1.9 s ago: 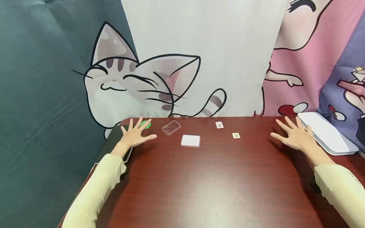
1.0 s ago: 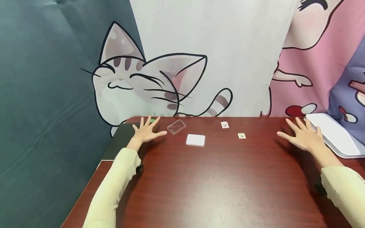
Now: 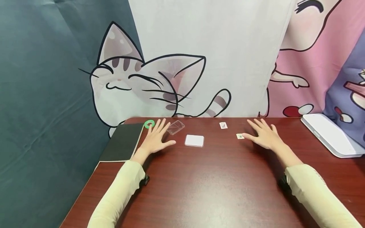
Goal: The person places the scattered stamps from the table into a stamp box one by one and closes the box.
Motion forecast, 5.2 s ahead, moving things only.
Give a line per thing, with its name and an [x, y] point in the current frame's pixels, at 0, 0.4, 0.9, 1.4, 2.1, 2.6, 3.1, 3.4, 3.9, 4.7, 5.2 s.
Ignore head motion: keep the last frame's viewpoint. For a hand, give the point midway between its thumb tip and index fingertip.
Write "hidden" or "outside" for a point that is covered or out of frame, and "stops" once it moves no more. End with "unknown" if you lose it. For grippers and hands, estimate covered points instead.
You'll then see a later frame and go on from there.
white stamp with pink picture: [224, 125] [224, 125] [224, 125] [224, 125] [223, 125] [223, 126] [224, 126] [225, 124] [223, 121] [204, 131] [194, 138]
left hand: [171, 132] [186, 136] [190, 141] stops
right hand: [246, 128] [234, 125] [228, 123] [224, 123] [224, 125] [225, 125] [225, 125] [226, 123] [222, 119] [205, 130] [196, 136]

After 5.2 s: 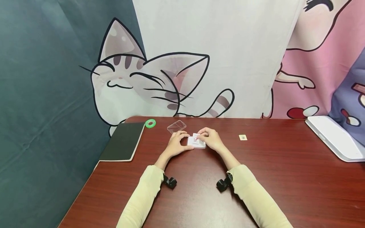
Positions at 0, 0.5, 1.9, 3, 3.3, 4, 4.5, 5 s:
right hand: [198, 136] [196, 138] [194, 138] [205, 130] [219, 127] [245, 130] [243, 136] [244, 137]

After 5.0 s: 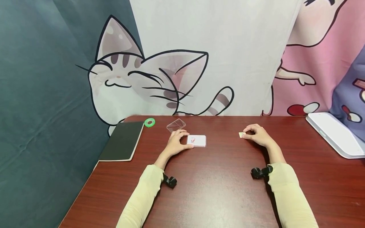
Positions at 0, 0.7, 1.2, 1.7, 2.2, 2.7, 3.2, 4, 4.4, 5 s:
pale yellow stamp with green picture: [242, 135] [243, 134] [243, 135] [232, 132] [212, 135] [204, 137] stops
right hand: [244, 135] [244, 135] [245, 133] [235, 130] [213, 133] [204, 136] stops

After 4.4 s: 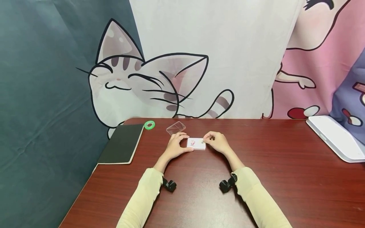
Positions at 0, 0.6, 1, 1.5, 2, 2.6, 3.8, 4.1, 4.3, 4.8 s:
clear plastic box lid: [176, 127] [176, 127] [176, 127] [176, 129] [176, 129] [183, 128] [196, 141] stops
left hand: [191, 144] [190, 143] [178, 132] [169, 131] [170, 131] [177, 129] [188, 141] stops
right hand: [204, 140] [203, 139] [202, 130] [189, 126] [185, 128] [191, 126] [202, 139] stops

